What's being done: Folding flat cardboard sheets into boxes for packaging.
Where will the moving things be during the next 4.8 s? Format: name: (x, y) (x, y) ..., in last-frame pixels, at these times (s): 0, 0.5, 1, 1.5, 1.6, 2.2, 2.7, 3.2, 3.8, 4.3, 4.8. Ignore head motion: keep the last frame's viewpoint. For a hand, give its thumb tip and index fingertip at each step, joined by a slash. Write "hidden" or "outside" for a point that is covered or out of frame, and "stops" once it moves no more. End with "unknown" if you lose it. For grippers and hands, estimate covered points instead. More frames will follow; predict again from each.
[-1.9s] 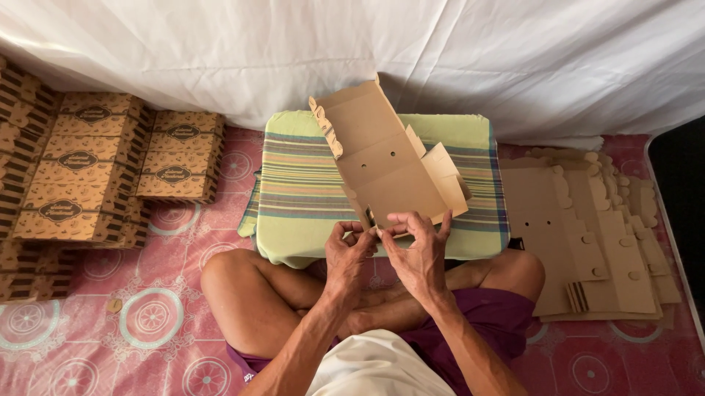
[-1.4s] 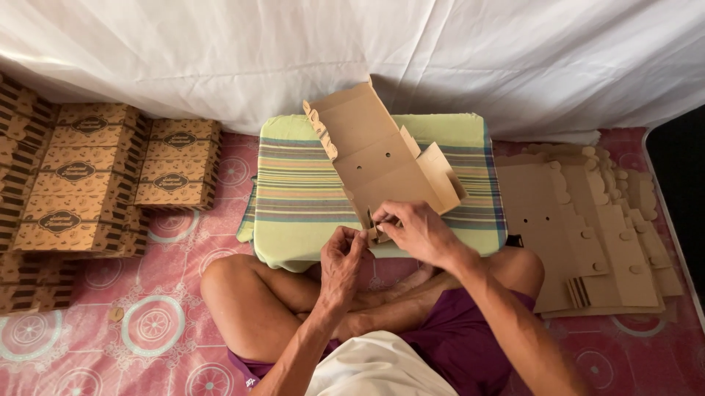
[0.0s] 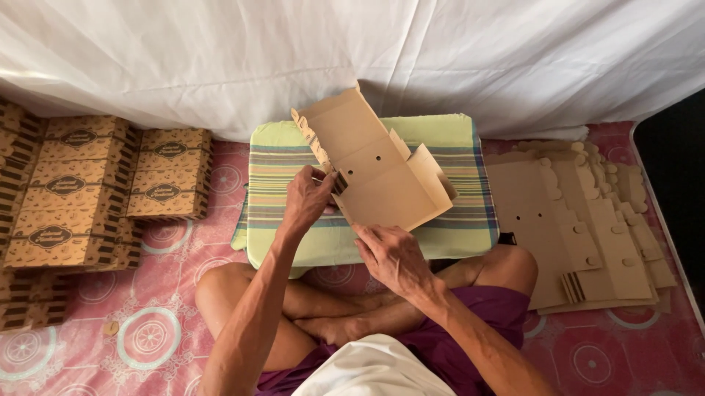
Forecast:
brown cardboard box blank: (370, 167) (373, 168) (383, 171) (384, 177) (384, 175) (385, 177) (385, 176) (385, 177) (382, 174) (382, 175) (349, 174)
left hand: (334, 174)/(327, 181) (337, 161)/(334, 175) (342, 168)/(343, 183) (346, 194)/(346, 191) (346, 193)/(346, 189) (337, 204)/(331, 198) (344, 197)/(331, 196) (344, 197)/(335, 198) (327, 193)/(331, 199) (345, 187)/(341, 198) (313, 169)/(303, 174)
right hand: (358, 240)/(352, 230) (361, 238)/(353, 228) (360, 233)/(355, 216) (361, 205)/(358, 196) (356, 201)/(351, 195) (360, 200)/(358, 196) (357, 199)/(355, 196) (353, 189)/(354, 190) (354, 188)/(354, 193) (424, 185)/(423, 187) (393, 215)/(393, 214)

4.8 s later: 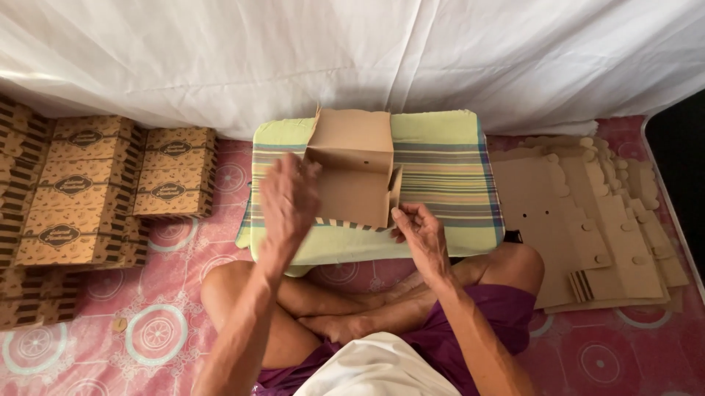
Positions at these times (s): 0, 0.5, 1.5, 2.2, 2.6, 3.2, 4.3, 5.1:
left hand: (313, 165)/(302, 170) (383, 217)/(377, 206) (386, 216)/(380, 217) (378, 213)/(376, 217) (380, 214)/(372, 217) (402, 159)/(384, 172) (379, 177)/(377, 182) (383, 173)/(383, 180)
right hand: (394, 211)/(395, 210) (400, 215)/(401, 207) (392, 216)/(395, 211) (390, 219)/(392, 224) (397, 223)/(389, 217) (396, 177)/(403, 174) (393, 177)/(400, 172) (405, 172)/(401, 177)

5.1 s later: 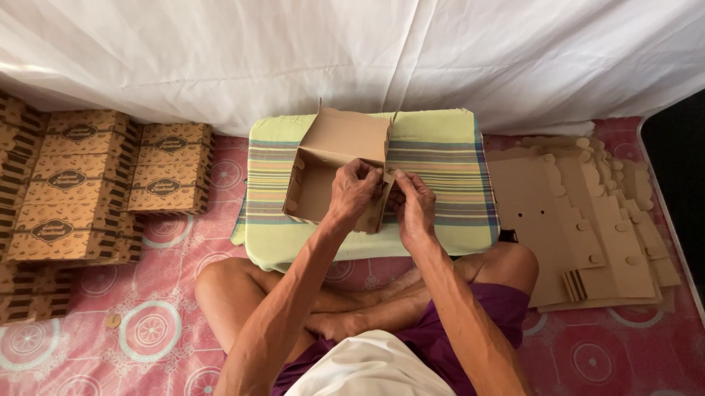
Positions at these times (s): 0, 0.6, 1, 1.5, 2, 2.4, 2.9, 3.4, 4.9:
brown cardboard box blank: (340, 168) (339, 172) (338, 171) (348, 175) (354, 174) (356, 172) (366, 187) (366, 191) (363, 185)
left hand: (377, 173)/(377, 180) (370, 177)/(368, 183) (376, 223)/(367, 229) (379, 219)/(357, 218) (315, 171)/(312, 176) (321, 199)/(299, 210) (323, 184)/(305, 202) (334, 140)/(313, 135) (299, 141)/(311, 107)
right hand: (399, 172)/(395, 177) (396, 182)/(393, 172) (384, 181)/(374, 185) (391, 188)/(395, 198) (403, 214)/(373, 199) (383, 237)/(392, 236) (401, 254)/(407, 232) (389, 145)/(402, 135) (416, 127)/(420, 102)

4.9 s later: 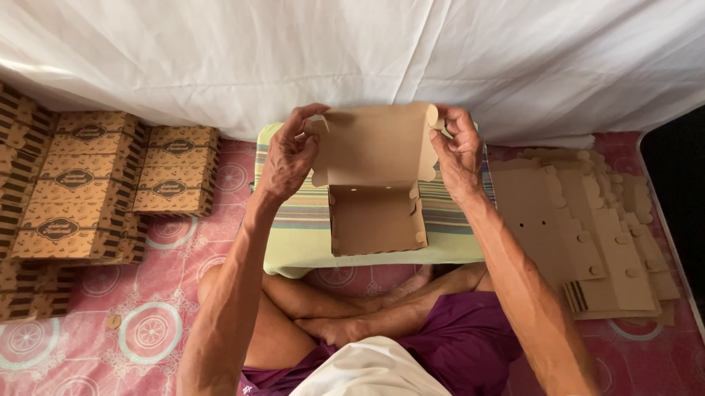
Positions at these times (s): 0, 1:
brown cardboard box blank: (374, 187) (402, 169)
left hand: (314, 142)/(327, 109) (351, 171)/(352, 140)
right hand: (428, 132)/(433, 108) (434, 100)/(422, 80)

